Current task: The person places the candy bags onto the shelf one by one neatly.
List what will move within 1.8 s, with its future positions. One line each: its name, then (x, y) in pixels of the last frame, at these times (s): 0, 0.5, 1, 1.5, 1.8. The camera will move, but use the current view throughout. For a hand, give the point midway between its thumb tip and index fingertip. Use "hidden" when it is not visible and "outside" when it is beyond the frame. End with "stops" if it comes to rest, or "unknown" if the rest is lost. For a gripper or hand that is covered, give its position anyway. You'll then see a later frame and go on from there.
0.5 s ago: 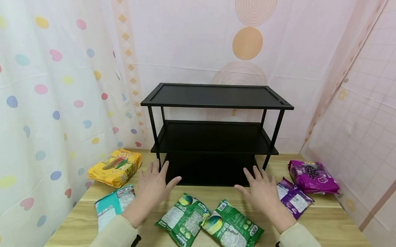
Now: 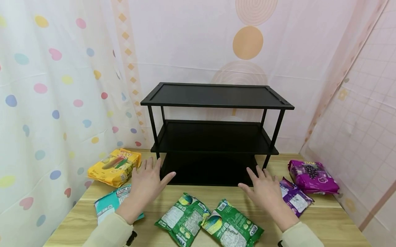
left hand: (159, 164) (154, 163) (149, 155) (148, 146) (148, 142)
right hand: (234, 174) (237, 173) (242, 172) (244, 170) (245, 171)

